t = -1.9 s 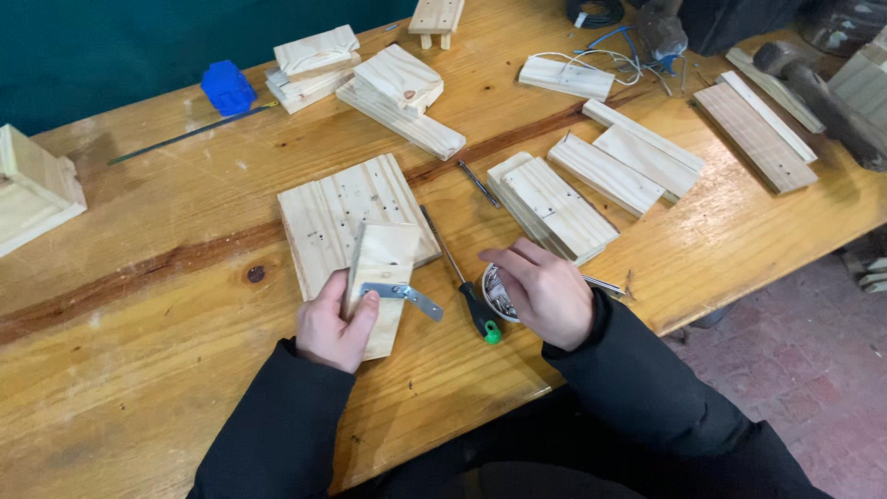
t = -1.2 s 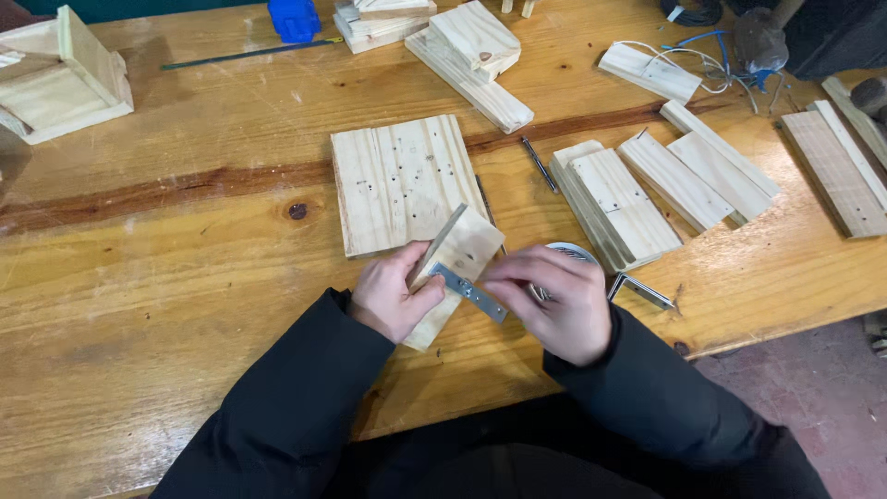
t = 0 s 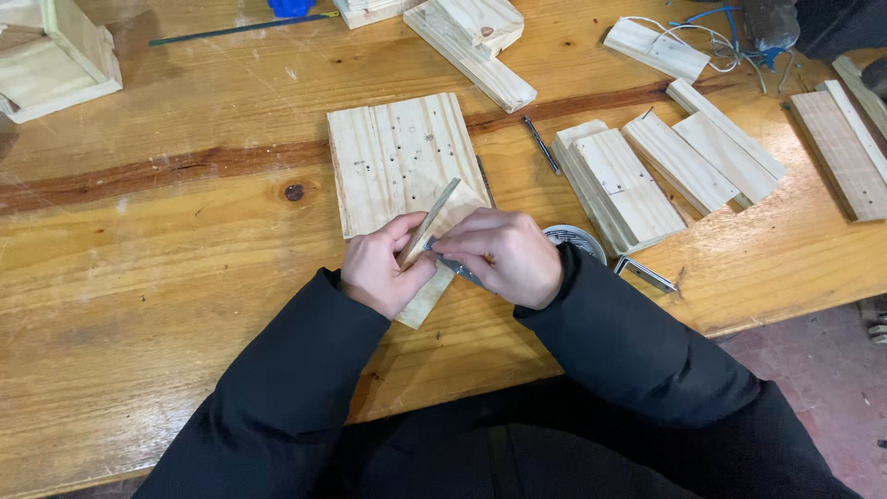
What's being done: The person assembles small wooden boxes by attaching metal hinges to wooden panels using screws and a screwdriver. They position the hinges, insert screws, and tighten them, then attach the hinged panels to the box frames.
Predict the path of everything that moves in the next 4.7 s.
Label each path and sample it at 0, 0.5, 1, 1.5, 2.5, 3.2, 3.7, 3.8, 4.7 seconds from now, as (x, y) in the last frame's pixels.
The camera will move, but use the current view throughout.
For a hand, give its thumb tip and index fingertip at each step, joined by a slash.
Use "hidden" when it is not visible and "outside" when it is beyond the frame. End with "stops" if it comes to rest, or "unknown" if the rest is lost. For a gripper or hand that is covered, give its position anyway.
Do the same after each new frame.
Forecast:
small wooden plank: (438, 236) (443, 245) (436, 236) (437, 234) (400, 206) (373, 184) (367, 177) (367, 176) (374, 177)
metal angle bracket: (455, 265) (457, 279) (442, 246) (436, 245) (429, 232) (406, 213) (397, 203) (397, 202) (397, 211)
black and green screwdriver: (485, 180) (485, 180) (485, 180) (485, 180) (512, 244) (524, 239) (525, 239) (525, 240) (517, 244)
small silver screw: (433, 242) (434, 243) (435, 244) (433, 245) (408, 223) (379, 203) stops
left hand: (432, 258)/(431, 220) (442, 260)/(439, 228) (433, 253)/(427, 219) (432, 256)/(422, 224) (401, 231)/(388, 200) (379, 212)/(361, 178) (366, 206)/(349, 175) (365, 206)/(348, 175) (371, 212)/(355, 181)
right hand: (447, 246)/(437, 253) (444, 259)/(438, 261) (436, 253)/(444, 246) (435, 247)/(443, 249) (509, 284)/(521, 243) (533, 245)/(530, 234) (538, 240)/(533, 239) (538, 239)/(533, 239) (529, 260)/(537, 238)

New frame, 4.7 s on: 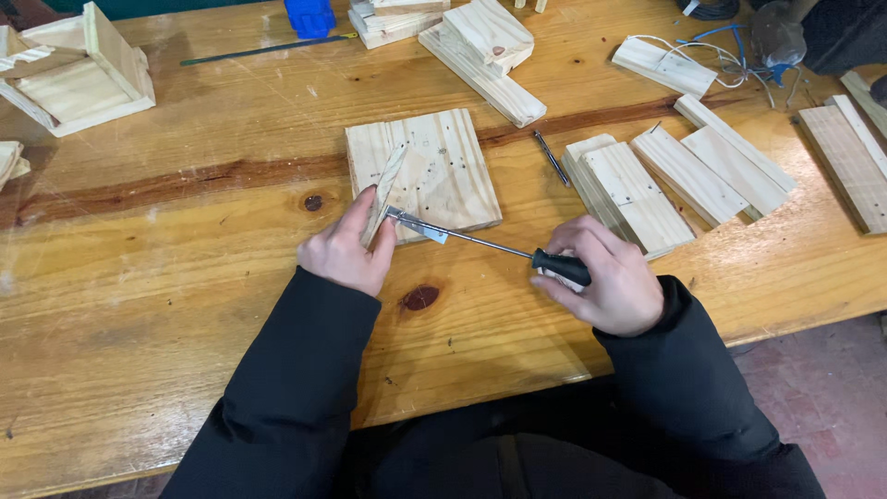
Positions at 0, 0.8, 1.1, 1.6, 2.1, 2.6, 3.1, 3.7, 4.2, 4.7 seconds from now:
small wooden plank: (391, 191) (395, 153) (387, 148) (378, 146) (383, 169) stops
metal angle bracket: (412, 223) (408, 198) (406, 191) (400, 186) (404, 203) stops
black and green screwdriver: (528, 256) (515, 223) (512, 211) (508, 213) (513, 238) (508, 242) (508, 239) (514, 240) (514, 244) (515, 247)
small silver screw: (392, 213) (396, 180) (390, 174) (384, 175) (385, 196) stops
left hand: (387, 224)/(373, 194) (390, 190)/(377, 156) (389, 184)/(371, 165) (380, 186)/(357, 165) (383, 208)/(361, 170) (379, 207)/(361, 183) stops
right hand: (540, 272)/(548, 250) (524, 233)/(537, 220) (518, 220)/(527, 207) (521, 218)/(526, 215) (525, 243)/(536, 239) (514, 251)/(529, 245) (516, 246)/(527, 240) (520, 244)/(530, 239) (518, 244)/(523, 243) (518, 248)/(522, 245)

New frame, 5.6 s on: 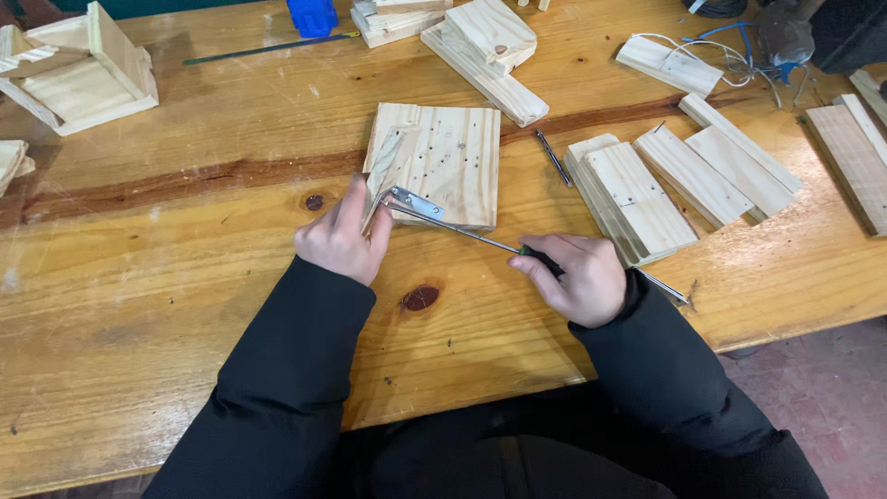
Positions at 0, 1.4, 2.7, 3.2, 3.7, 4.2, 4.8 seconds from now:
small wooden plank: (387, 173) (387, 174) (434, 209) (468, 247) (462, 205) (482, 175) (499, 176)
metal angle bracket: (406, 197) (409, 200) (448, 234) (467, 231) (486, 227) (519, 204) (514, 211)
square wooden board with holes: (435, 164) (435, 164) (435, 164) (435, 164) (435, 164) (438, 158) (436, 219)
black and green screwdriver: (516, 251) (503, 271) (528, 263) (530, 272) stops
small silver screw: (384, 201) (380, 201) (424, 227) hidden hidden hidden hidden
left hand: (382, 202)/(364, 181) (380, 201)/(363, 179) (425, 233)/(417, 212) (474, 263)/(469, 249) (473, 206)/(456, 191) (465, 209)/(430, 167) (459, 270)/(421, 220)
right hand: (515, 258)/(516, 243) (517, 272)/(497, 274) (522, 261)/(533, 254) (481, 243)/(473, 238) (479, 191)/(465, 177) (516, 180)/(517, 163) (520, 191)/(520, 160)

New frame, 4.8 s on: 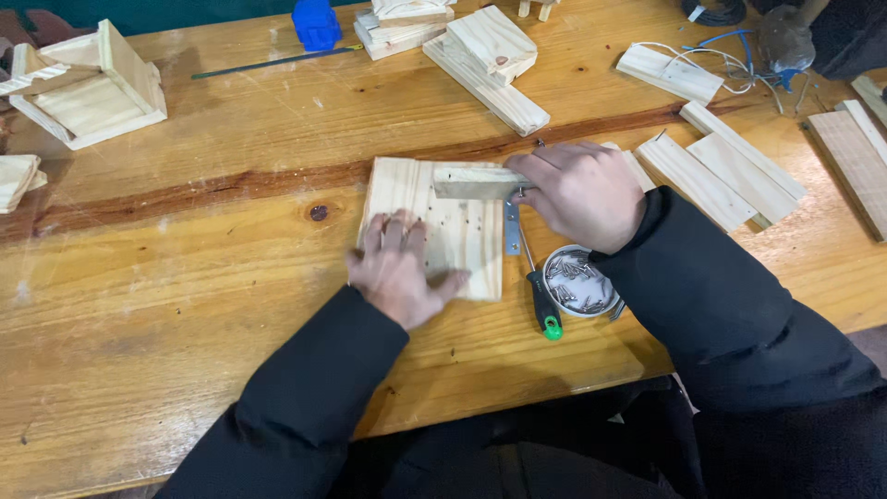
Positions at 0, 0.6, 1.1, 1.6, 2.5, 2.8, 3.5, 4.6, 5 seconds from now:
small wooden plank: (496, 183) (442, 213) (433, 206) stops
metal angle bracket: (511, 218) (457, 241) (446, 231) stops
square wooden board with holes: (435, 226) (456, 289) stops
small silver screw: hidden hidden hidden hidden hidden hidden hidden (507, 257) (449, 259)
left hand: (459, 277)/(420, 227) (458, 278)/(442, 259) stops
right hand: (517, 197)/(517, 167) (458, 223)/(460, 196) (443, 216)/(455, 191) (444, 214)/(451, 190) (443, 217)/(453, 195) (444, 217)/(451, 193) (546, 262)/(547, 248) (520, 256)/(510, 255) (461, 258)/(453, 253)

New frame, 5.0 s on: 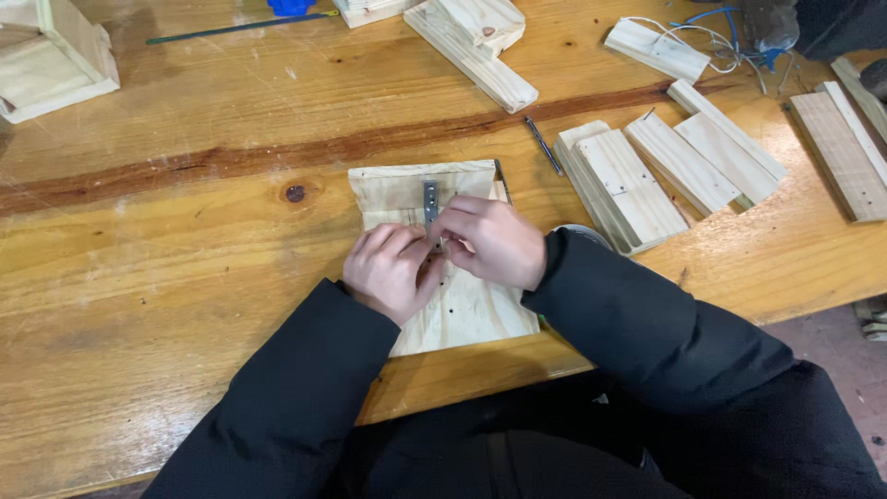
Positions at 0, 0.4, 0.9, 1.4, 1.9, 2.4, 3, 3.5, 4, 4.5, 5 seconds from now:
black and green screwdriver: (500, 175) (500, 175) (500, 175) (500, 175) (521, 260) (536, 242) (553, 244) (513, 232) (520, 215) (508, 211) (482, 189)
right hand: (451, 242)/(442, 236) (443, 242)/(432, 237) (441, 245)/(436, 239) (517, 257)/(513, 260) (552, 291)/(526, 289) (565, 267)/(552, 249) (625, 253)/(658, 205) (579, 224)/(598, 178) (591, 210)/(613, 168) (560, 193)/(576, 148) (518, 153)/(528, 121)

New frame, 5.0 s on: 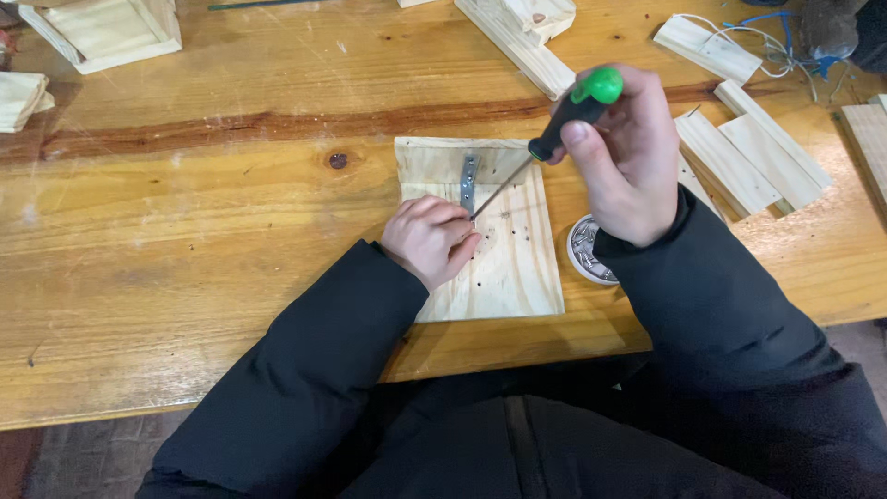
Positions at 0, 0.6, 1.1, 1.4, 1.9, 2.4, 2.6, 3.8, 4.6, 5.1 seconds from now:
black and green screwdriver: (541, 148) (514, 148) (514, 155) (517, 154) (519, 158) (516, 161) (517, 159) (509, 165) (511, 169) (600, 177)
left hand: (476, 233)/(471, 232) (477, 231)/(471, 230) (477, 232)/(471, 230) (476, 233)/(470, 231) (477, 233)/(469, 231) (452, 221)/(453, 221) (446, 225)/(451, 222) (450, 223)/(454, 220) (456, 224)/(455, 221) (463, 231)/(458, 222)
right hand: (573, 123)/(586, 92) (542, 114)/(544, 65) (539, 139)/(555, 94) (515, 143)/(558, 92) (536, 153)/(564, 96) (535, 149)/(561, 100) (510, 158)/(569, 101) (527, 153)/(547, 112) (507, 165)/(551, 119) (618, 182)/(720, 145)

